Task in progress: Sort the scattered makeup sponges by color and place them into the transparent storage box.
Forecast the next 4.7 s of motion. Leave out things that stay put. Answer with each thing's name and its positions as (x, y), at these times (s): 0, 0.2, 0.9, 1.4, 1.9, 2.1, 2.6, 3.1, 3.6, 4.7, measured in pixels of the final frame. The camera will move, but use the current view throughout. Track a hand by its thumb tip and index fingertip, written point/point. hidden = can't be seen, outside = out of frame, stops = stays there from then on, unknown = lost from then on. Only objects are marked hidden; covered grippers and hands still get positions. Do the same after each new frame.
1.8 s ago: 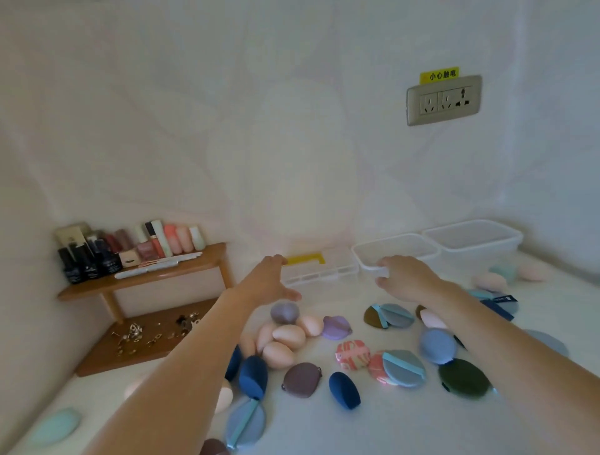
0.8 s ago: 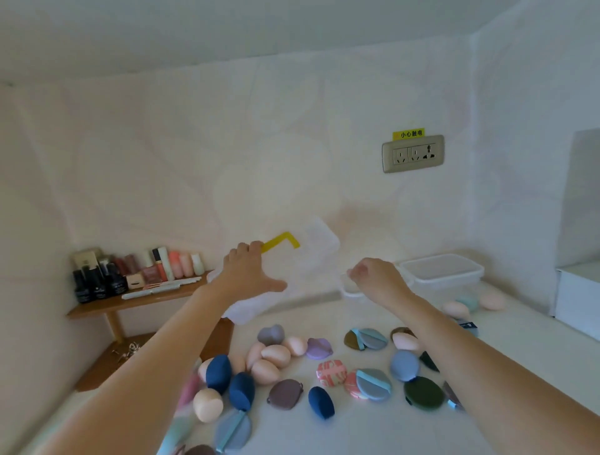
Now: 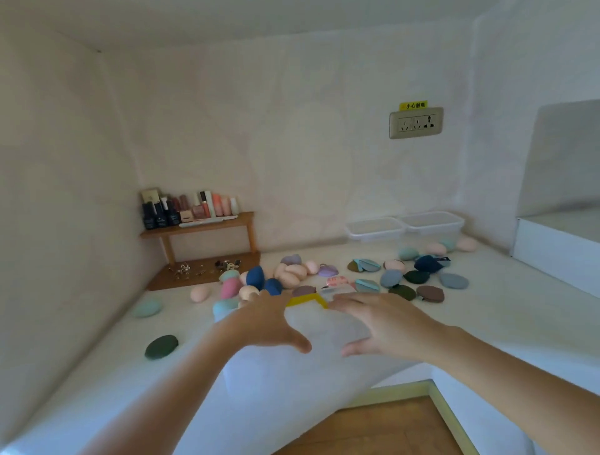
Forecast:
light blue round puff: (453, 281) (453, 281) (453, 281) (453, 281) (453, 281) (453, 281) (453, 281) (450, 280) (429, 252) (242, 361)
left hand: (314, 345)/(300, 293) (318, 347)/(298, 293) (322, 349)/(301, 291) (285, 352)/(263, 341) (279, 326)/(264, 311) (273, 287)/(263, 281) (245, 284)/(245, 288) (334, 303)/(336, 294) (275, 306)/(275, 290) (260, 387)/(233, 312)
right hand: (335, 347)/(322, 296) (355, 361)/(347, 316) (370, 343)/(364, 326) (378, 354)/(361, 325) (345, 310)/(344, 272) (359, 298)/(372, 267) (362, 301)/(360, 312) (454, 279)/(460, 267) (436, 254)/(427, 238) (244, 347)/(242, 352)

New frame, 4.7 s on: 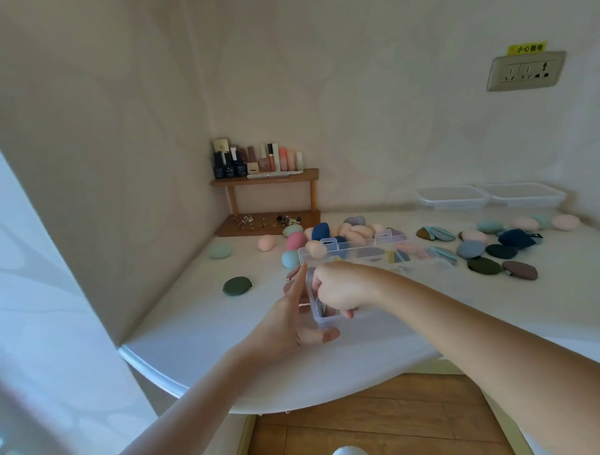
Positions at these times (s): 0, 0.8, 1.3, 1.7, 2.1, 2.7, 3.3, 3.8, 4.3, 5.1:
clear storage box with yellow handle: (384, 305) (387, 315) (387, 315) (387, 315) (387, 315) (383, 311) (409, 301) (415, 291) stops
light blue round puff: (321, 308) (328, 318) (328, 318) (328, 318) (328, 318) hidden hidden hidden hidden hidden
dark green round puff: (237, 286) (237, 286) (236, 279) (288, 256) (317, 289) (321, 311) (353, 299) (361, 300) (365, 294) (365, 294)
mauve flat puff: (314, 274) (314, 274) (314, 274) (314, 274) (314, 274) (314, 274) (314, 274) (314, 274) (330, 279) (358, 287)
left hand: (343, 333)/(311, 261) (262, 259)/(263, 254) (243, 285)/(234, 280) (296, 286)/(281, 259) (320, 336)/(303, 267) (335, 341)/(318, 266) (354, 328)/(345, 273) (291, 273)/(285, 266) (316, 268)/(314, 272) (342, 277)/(340, 284)
right hand: (325, 294)/(321, 299) (303, 220)/(300, 228) (274, 253)/(267, 254) (281, 248)/(279, 246) (312, 276)/(315, 274) (315, 307)/(316, 313) (351, 307)/(355, 312) (348, 296)/(356, 302) (357, 279)/(359, 283) (350, 270)/(354, 260)

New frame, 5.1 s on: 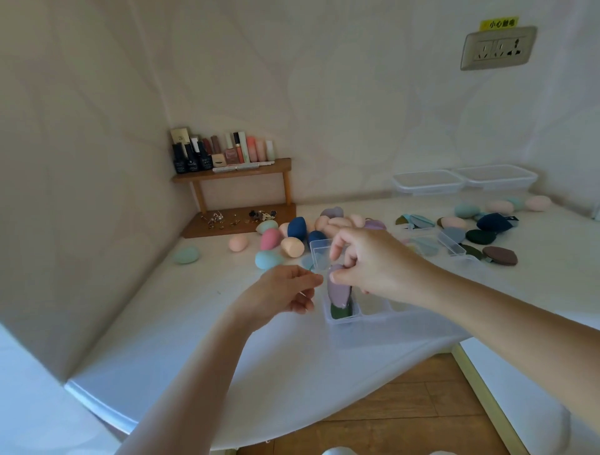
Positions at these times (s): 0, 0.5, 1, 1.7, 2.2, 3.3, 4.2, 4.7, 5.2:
clear storage box with yellow handle: (401, 297) (401, 297) (401, 297) (433, 296) stops
mauve flat puff: (338, 287) (340, 300) (345, 301) (355, 299) (362, 297) (368, 304) stops
light blue round puff with ribbon: (310, 262) (310, 262) (310, 262) (310, 262) (310, 262) (310, 262) (328, 249) (342, 240) (400, 254)
left hand: (321, 279)/(320, 286) (331, 289)/(339, 300) (338, 291)/(343, 303) (358, 304)/(363, 312) (354, 301)/(354, 311) (351, 293)/(346, 302) (317, 259)/(305, 257) (331, 240)/(337, 236) (366, 285)/(370, 276)
right hand: (330, 272)/(333, 261) (329, 288)/(328, 287) (336, 289)/(342, 285) (359, 295)/(361, 298) (370, 298)/(368, 305) (352, 286)/(357, 288) (360, 301)/(353, 285) (364, 295)/(373, 291) (401, 251)/(405, 248)

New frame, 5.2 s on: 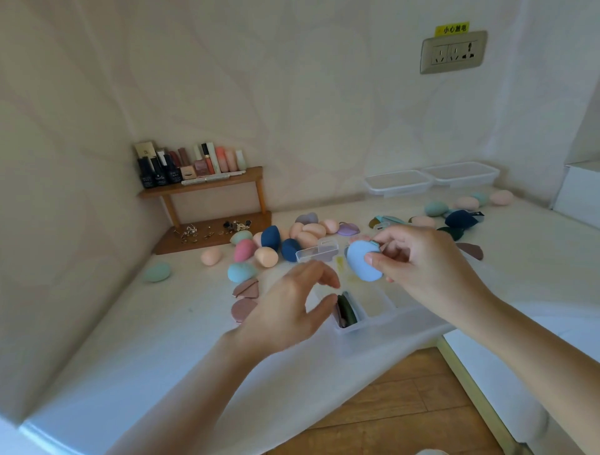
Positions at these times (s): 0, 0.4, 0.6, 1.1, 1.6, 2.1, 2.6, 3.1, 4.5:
clear storage box with yellow handle: (405, 295) (405, 295) (405, 295) (401, 299) (398, 299) (398, 299) (397, 296) (399, 296) (356, 314)
dark green round puff: (347, 311) (347, 311) (347, 311) (337, 316) (335, 315) (333, 311) (335, 308) (346, 309) (293, 337)
mauve flat puff: (338, 314) (331, 305) (331, 305) hidden hidden hidden hidden hidden (286, 336)
light blue round puff with ribbon: (365, 260) (359, 272) (357, 271) (346, 282) (346, 283) (345, 303) (345, 305) (355, 302) (306, 333)
left hand: (334, 293)/(338, 283) (343, 310)/(347, 297) (345, 309)/(347, 296) (353, 358)/(343, 309) (351, 354)/(341, 305) (350, 354)/(334, 292) (344, 345)/(328, 290) (357, 348)/(335, 292) (314, 300)/(288, 297)
right hand: (365, 256)/(369, 253) (358, 267)/(361, 261) (358, 265)/(360, 260) (339, 267)/(341, 268) (346, 269)/(344, 276) (328, 298)/(332, 291) (333, 320)/(341, 312) (353, 315)/(344, 301) (331, 234)/(328, 229)

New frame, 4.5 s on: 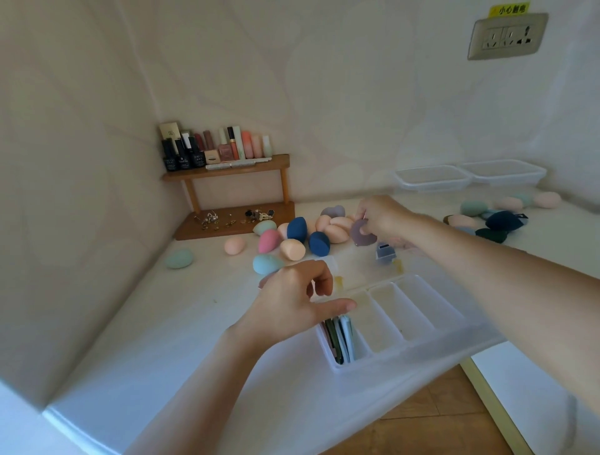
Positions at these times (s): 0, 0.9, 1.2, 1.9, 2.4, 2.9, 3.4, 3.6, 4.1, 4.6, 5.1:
mauve flat puff: (363, 233) (364, 334) stops
dusty pink flat puff: hidden hidden hidden (273, 307) (274, 277) (324, 259) (372, 311) (361, 313) (366, 320) (370, 327) (375, 333)
pink flat puff with strap: (267, 281) (267, 281) (267, 281) (267, 281) hidden hidden hidden hidden (277, 279) (264, 266) (363, 268)
left hand: (355, 302)/(324, 295) (335, 283)/(329, 293) (313, 277)/(316, 278) (287, 313)/(273, 298) (281, 262)/(270, 271) (310, 249)/(323, 256) (329, 286)/(336, 284) (311, 268)/(318, 267) (289, 280)/(278, 270) (265, 254)/(256, 259) (336, 260)/(346, 261)
right hand: (363, 230)/(360, 223) (350, 311)/(349, 319) (351, 307)/(354, 309) (356, 268)/(353, 273) (348, 254)/(342, 256) (315, 272)/(321, 258) (368, 294)/(362, 292) (361, 304)/(361, 304) (383, 319)/(384, 330) (379, 315)/(387, 329) (367, 319)/(379, 318)

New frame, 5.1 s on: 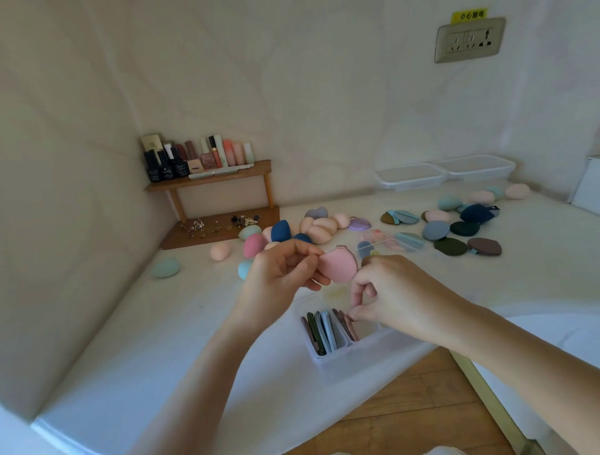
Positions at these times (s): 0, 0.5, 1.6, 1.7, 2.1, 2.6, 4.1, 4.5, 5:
dusty pink flat puff: (351, 326) (360, 326) (342, 332) (341, 332) (342, 332) (345, 325) (343, 314) stops
pink flat puff with strap: (337, 265) (365, 268) (345, 319) (345, 329) (347, 332) (350, 323) (350, 313) stops
lavender flat puff: (359, 224) (359, 224) (359, 224) (359, 224) (359, 224) (359, 224) (355, 290) (353, 292) (350, 295)
left hand: (312, 259)/(322, 259) (340, 279)/(345, 287) (325, 307)/(337, 317) (324, 305)/(335, 316) (326, 313)/(344, 318) (333, 315)/(353, 325) (326, 289)/(341, 300) (325, 293)/(334, 304) (334, 294)/(346, 294)
right hand: (344, 313)/(354, 311) (368, 257)/(366, 259) (329, 295)/(328, 294) (330, 299)/(332, 300) (334, 314)/(350, 325) (371, 214)/(365, 215) (375, 276)/(386, 285) (381, 333)/(373, 319) (344, 282)/(344, 291)

